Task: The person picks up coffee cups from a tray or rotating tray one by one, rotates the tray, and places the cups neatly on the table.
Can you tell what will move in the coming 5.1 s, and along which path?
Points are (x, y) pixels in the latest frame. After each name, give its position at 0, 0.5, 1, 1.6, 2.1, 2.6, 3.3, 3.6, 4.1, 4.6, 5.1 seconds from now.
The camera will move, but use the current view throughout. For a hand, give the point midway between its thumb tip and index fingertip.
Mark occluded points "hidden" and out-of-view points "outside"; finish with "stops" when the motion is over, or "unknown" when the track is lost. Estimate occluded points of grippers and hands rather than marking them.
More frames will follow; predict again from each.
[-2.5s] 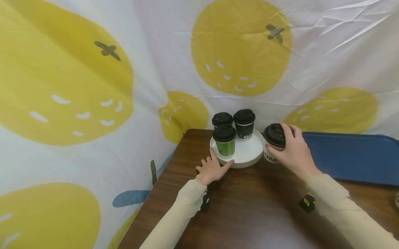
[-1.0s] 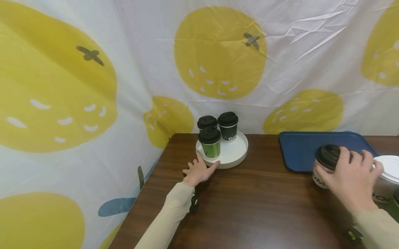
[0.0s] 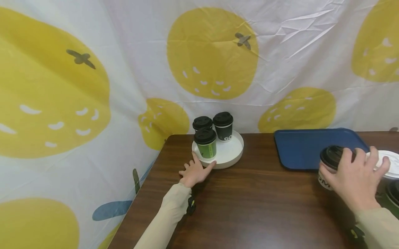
green cup with black lid: (206, 143) (206, 143) (206, 143) (206, 143) (206, 143) (210, 144) (217, 142) (236, 146) (276, 164) (302, 179) (330, 191)
right hand: (323, 157) (317, 152) (280, 147) (251, 143) (216, 134) (204, 136) (211, 134) (228, 137) (265, 153) (288, 168) (317, 179)

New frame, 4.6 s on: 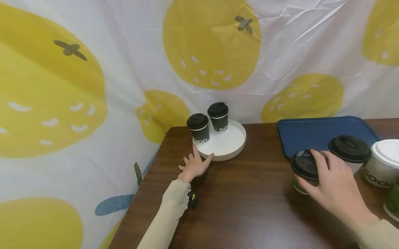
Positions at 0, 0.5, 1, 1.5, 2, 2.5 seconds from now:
green cup with black lid: (307, 172) (337, 184) (352, 187) (358, 187) stops
right hand: (292, 159) (323, 171) (336, 172) (340, 172) (318, 169) (299, 168)

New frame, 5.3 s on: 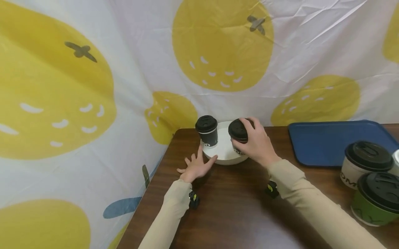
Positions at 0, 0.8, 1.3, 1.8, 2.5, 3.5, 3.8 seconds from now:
black cup with black lid: (240, 136) (294, 150) (311, 158) (316, 161) (324, 163) stops
left hand: (205, 148) (206, 147) (206, 147) (206, 147) (207, 147) (237, 163) (233, 167)
right hand: (231, 129) (282, 139) (299, 147) (303, 150) (294, 148) (266, 152) (253, 147)

